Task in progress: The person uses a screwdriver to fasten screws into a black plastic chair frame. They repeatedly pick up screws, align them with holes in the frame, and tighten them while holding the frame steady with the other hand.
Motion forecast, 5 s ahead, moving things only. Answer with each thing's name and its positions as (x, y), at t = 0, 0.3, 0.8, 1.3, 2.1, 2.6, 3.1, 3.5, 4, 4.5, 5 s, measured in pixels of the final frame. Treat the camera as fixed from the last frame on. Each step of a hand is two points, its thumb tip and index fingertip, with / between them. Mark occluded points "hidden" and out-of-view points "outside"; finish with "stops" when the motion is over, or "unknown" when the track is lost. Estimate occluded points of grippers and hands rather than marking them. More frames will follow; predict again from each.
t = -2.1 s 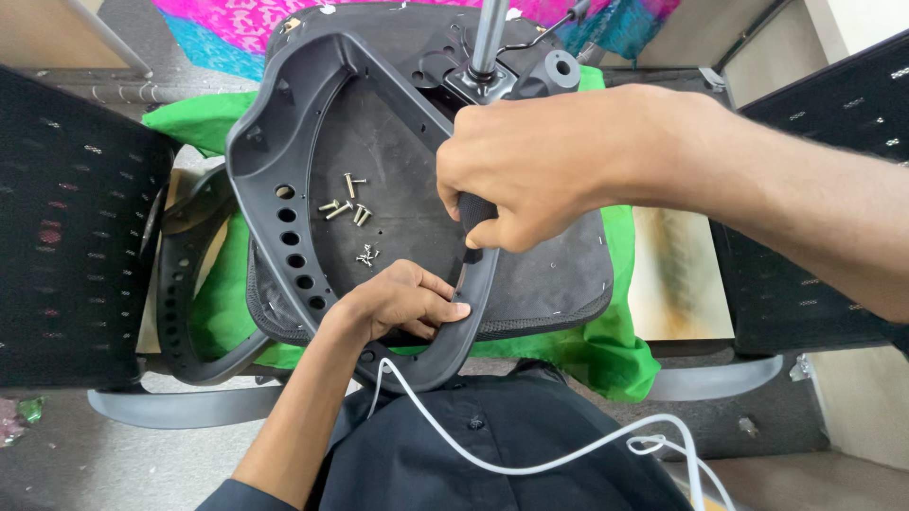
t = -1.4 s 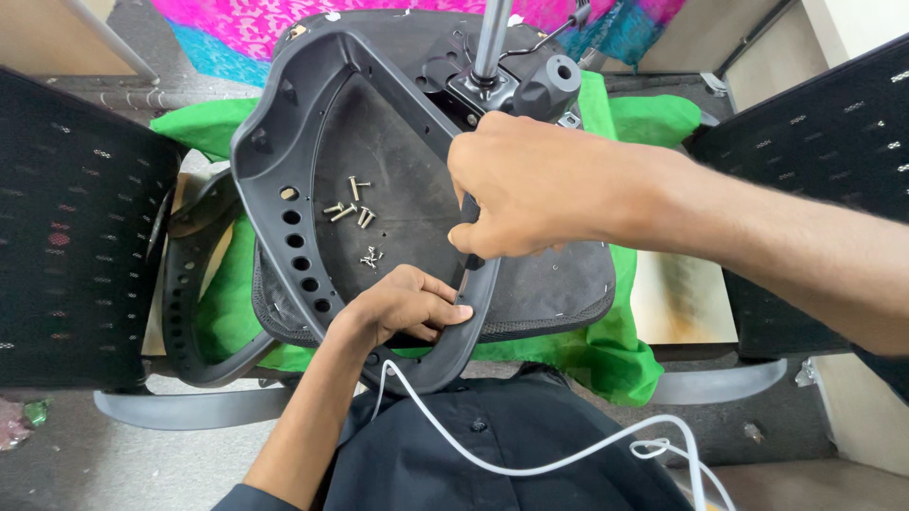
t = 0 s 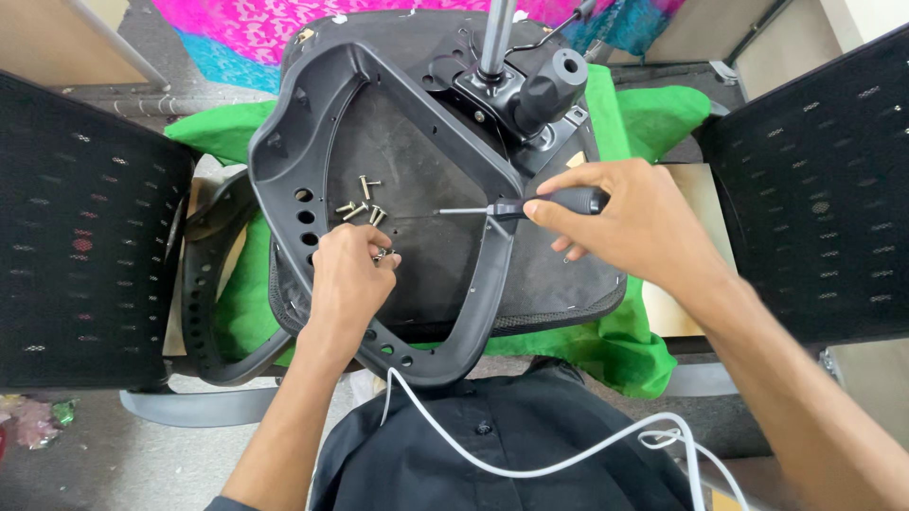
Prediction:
black-handled screwdriver: (528, 207) (521, 221) (524, 185) (534, 178) (541, 176) (533, 176) (538, 180) (540, 184) (544, 181) stops
small silver screw: hidden hidden hidden (426, 226) (422, 209) (421, 209) (422, 213) (426, 216) (426, 206) stops
left hand: (394, 258)/(384, 244) (395, 257)/(393, 246) (403, 244)/(399, 246) (428, 240)/(418, 225) (414, 211)/(427, 204) (412, 208)/(424, 201) (416, 213)/(426, 204) (420, 216)/(428, 205) (418, 214)/(420, 195) (422, 218)/(428, 205) (421, 215)/(428, 202)
right hand: (530, 213)/(538, 205) (521, 239)/(537, 207) (523, 189)/(541, 157) (570, 151)/(562, 142) (586, 151)/(581, 138) (580, 157)/(589, 129) (587, 155)/(577, 156) (587, 154)/(580, 158) (598, 154)/(587, 164) (607, 154)/(596, 165) (601, 156)/(587, 166)

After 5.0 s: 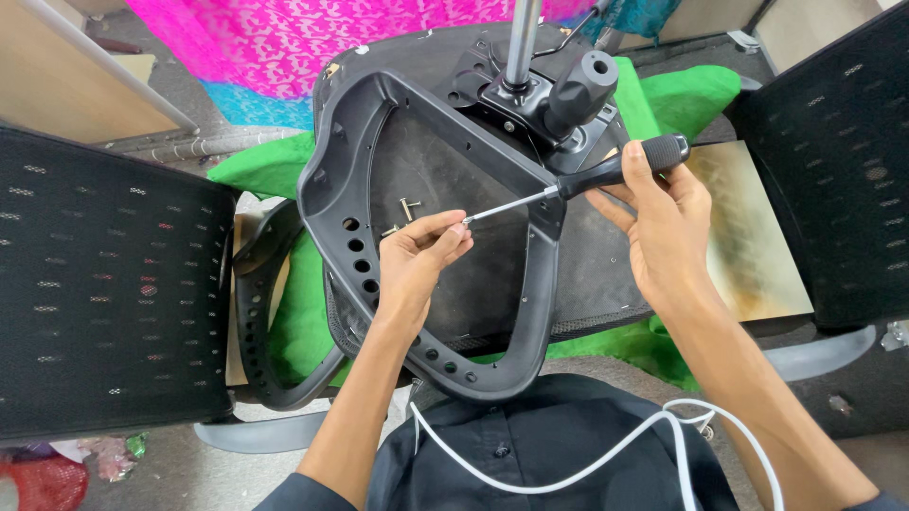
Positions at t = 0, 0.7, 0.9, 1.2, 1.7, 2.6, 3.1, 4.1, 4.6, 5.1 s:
black-handled screwdriver: (582, 182) (579, 183) (581, 182) (583, 182) (589, 175) (600, 162) (595, 149) (456, 166) (343, 157) (301, 160)
black plastic armrest frame: (344, 206) (344, 206) (344, 206) (344, 206) (349, 203) (351, 226) (402, 285) (404, 346) (394, 350) (392, 345)
small silver screw: (466, 221) (462, 218) (463, 218) (466, 219) (469, 210) (477, 202) (467, 201) (375, 240) (336, 233) (324, 228)
left hand: (458, 229)/(463, 215) (452, 224)/(458, 212) (456, 225)/(460, 213) (461, 226)/(463, 210) (338, 209)/(303, 184) (336, 221)/(326, 244) (390, 279)/(397, 316) (389, 344)/(384, 368) (331, 266)/(287, 245) (328, 265)/(291, 222)
right hand: (636, 150)/(622, 161) (635, 155)/(621, 155) (635, 156)/(622, 152) (632, 151)/(627, 158) (646, 142)/(639, 150) (663, 126)/(653, 137) (659, 108)/(647, 116) (469, 134)/(479, 123) (320, 137)/(337, 93) (264, 158)/(286, 99)

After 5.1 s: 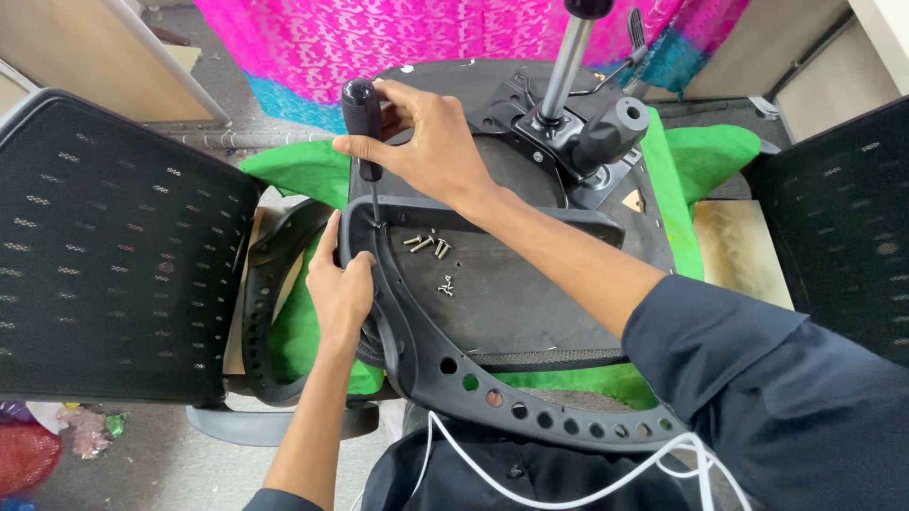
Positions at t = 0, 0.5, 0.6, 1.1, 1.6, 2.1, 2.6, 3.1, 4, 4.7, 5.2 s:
black-handled screwdriver: (368, 156) (363, 159) (365, 160) (361, 153) (362, 151) (360, 156) (359, 154) (362, 156) (361, 158) (357, 157) (346, 156)
left hand: (366, 261)/(336, 213) (367, 260)/(337, 215) (369, 259)/(335, 214) (379, 201)/(356, 181) (369, 194)/(366, 184) (380, 200)/(365, 193) (375, 198)/(372, 191) (376, 201)/(369, 194) (377, 198)/(368, 192) (378, 202)/(368, 191) (368, 198)/(365, 190)
right hand: (338, 149)/(363, 97) (331, 156)/(352, 105) (333, 154)/(354, 104) (335, 159)/(353, 107) (355, 174)/(348, 125) (337, 183)/(374, 158) (353, 181)/(340, 144) (342, 187)/(375, 164) (345, 185)/(376, 160) (348, 185)/(362, 159) (353, 178)/(345, 137)

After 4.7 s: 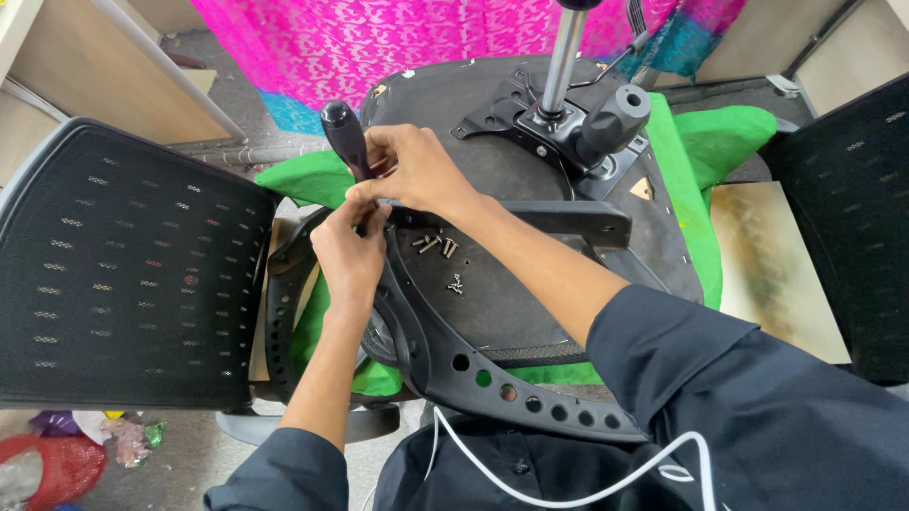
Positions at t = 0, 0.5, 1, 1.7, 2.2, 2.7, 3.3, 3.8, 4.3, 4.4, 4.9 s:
right hand: (352, 195)/(365, 169) (357, 188)/(347, 150) (352, 201)/(379, 169) (357, 198)/(376, 171) (343, 213)/(379, 177) (349, 202)/(351, 180) (342, 212)/(379, 182) (351, 199)/(336, 176) (346, 204)/(372, 180) (342, 204)/(370, 181) (337, 212)/(379, 178)

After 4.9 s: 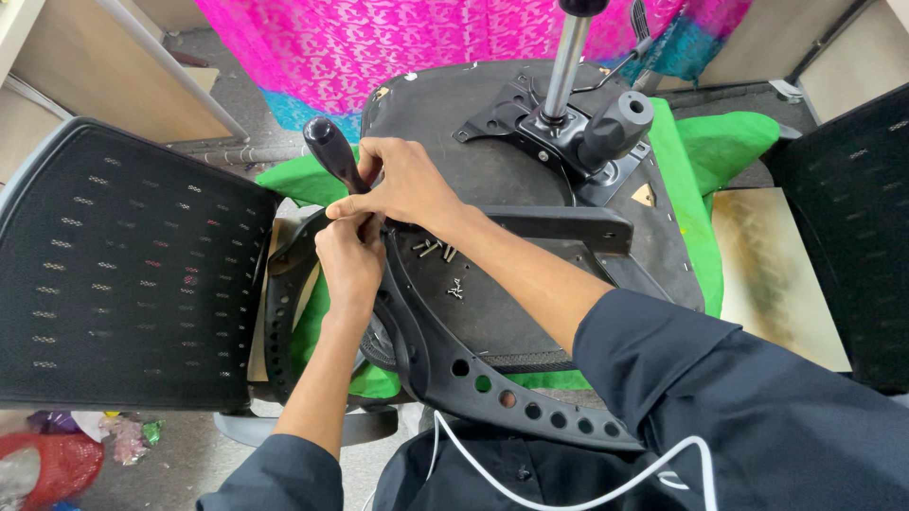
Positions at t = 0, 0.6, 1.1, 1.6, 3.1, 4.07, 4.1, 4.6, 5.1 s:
right hand: (334, 216)/(377, 182) (347, 203)/(350, 177) (337, 207)/(368, 176) (351, 203)/(334, 177) (343, 209)/(363, 179) (349, 212)/(357, 177) (350, 213)/(358, 179) (354, 207)/(341, 178) (348, 202)/(350, 175)

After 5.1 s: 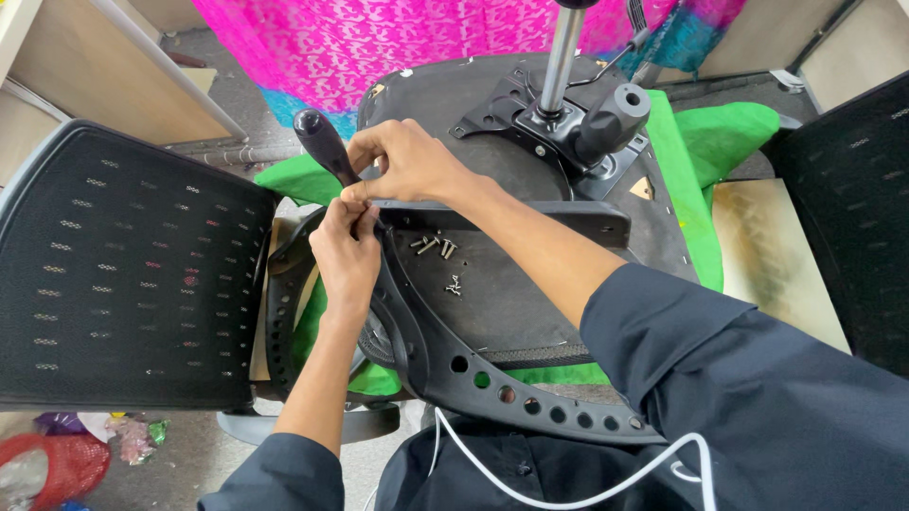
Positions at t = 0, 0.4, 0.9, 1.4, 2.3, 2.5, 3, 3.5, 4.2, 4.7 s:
right hand: (346, 198)/(348, 171) (340, 197)/(363, 172) (338, 198)/(360, 170) (354, 199)/(349, 168) (347, 194)/(342, 167) (349, 195)/(323, 166) (344, 193)/(351, 166) (339, 196)/(334, 161) (338, 189)/(344, 159) (299, 171)/(295, 174)

